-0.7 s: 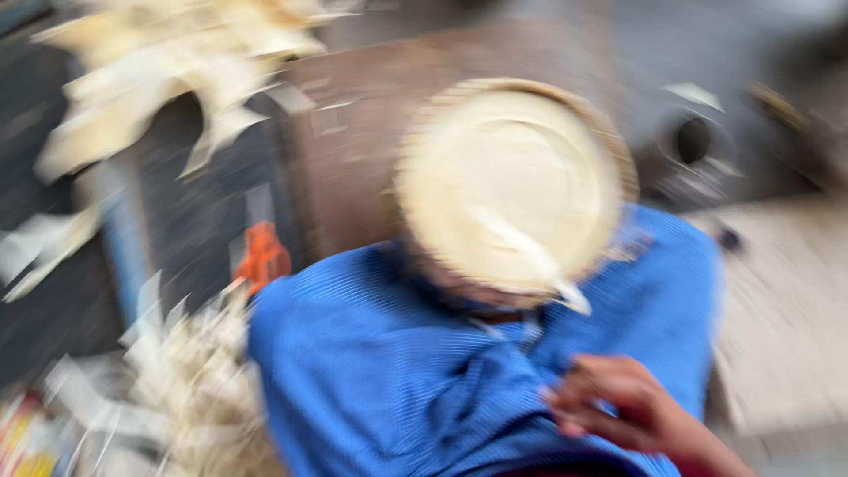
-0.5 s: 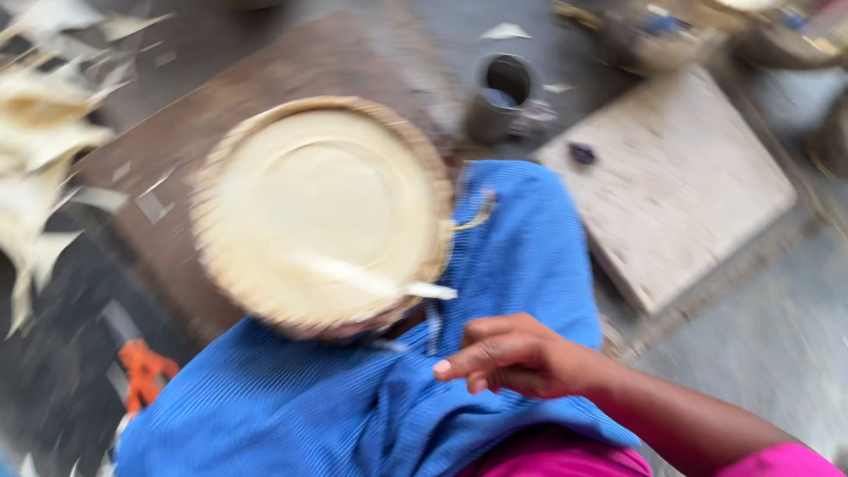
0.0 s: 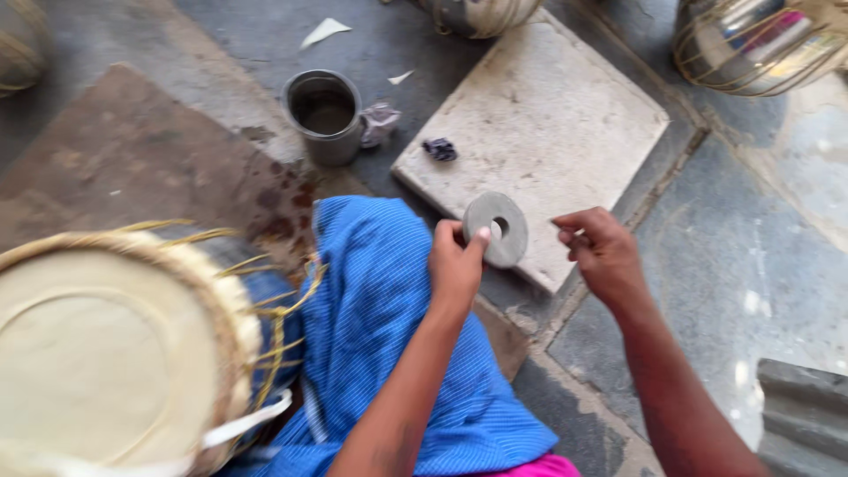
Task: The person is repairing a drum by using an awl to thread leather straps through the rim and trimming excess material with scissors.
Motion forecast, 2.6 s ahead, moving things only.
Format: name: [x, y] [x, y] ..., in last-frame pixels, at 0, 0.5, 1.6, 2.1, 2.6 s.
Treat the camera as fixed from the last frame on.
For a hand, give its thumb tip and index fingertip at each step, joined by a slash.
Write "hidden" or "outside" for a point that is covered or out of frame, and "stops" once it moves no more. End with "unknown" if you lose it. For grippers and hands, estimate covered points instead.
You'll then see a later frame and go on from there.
grey round sharpening stone with a center hole: [496, 229] [485, 221] [489, 221] [485, 220] [483, 217]
right hand: [565, 243]/[554, 226] [495, 210]/[492, 204] [505, 204]/[499, 197] [492, 214]/[491, 210] [490, 210]/[489, 205]

